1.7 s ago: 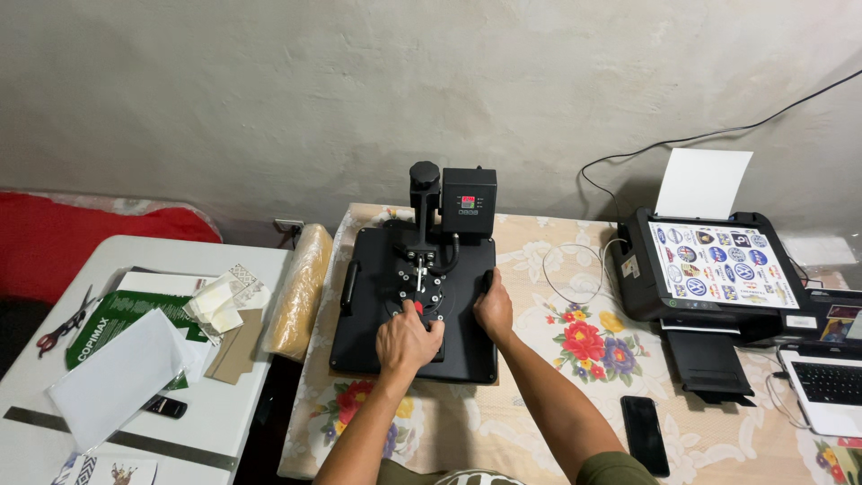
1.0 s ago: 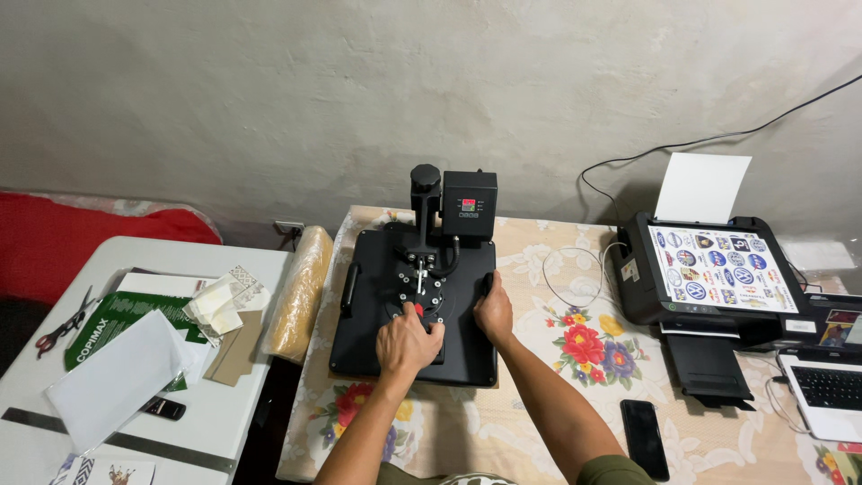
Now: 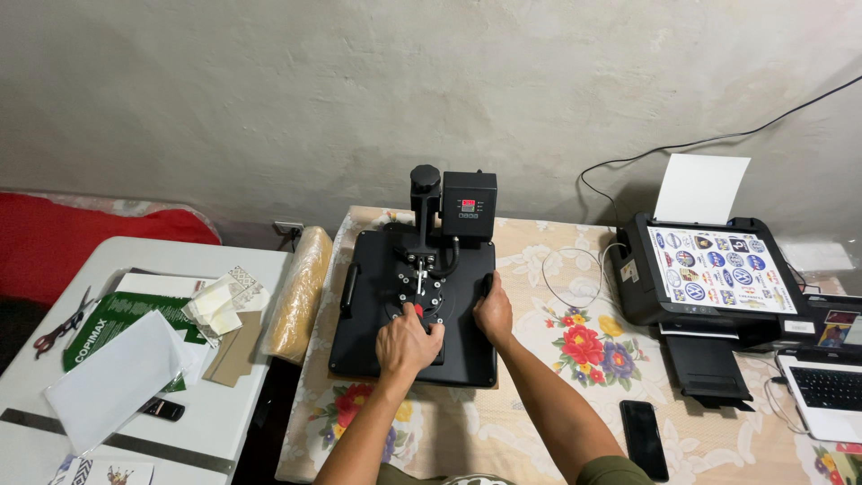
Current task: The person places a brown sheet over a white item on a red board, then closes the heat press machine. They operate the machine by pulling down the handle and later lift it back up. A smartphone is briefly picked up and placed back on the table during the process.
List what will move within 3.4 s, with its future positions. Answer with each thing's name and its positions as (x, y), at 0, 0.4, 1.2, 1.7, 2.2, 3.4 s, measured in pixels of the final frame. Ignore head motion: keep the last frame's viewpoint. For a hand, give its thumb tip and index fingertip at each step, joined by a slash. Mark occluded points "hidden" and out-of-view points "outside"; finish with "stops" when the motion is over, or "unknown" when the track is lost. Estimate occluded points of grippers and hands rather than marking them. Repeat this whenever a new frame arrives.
left hand: (433, 327)/(411, 316) (433, 327)/(411, 316) (433, 327)/(412, 318) (432, 328)/(411, 317) (432, 328)/(410, 316) (461, 329)/(434, 328)

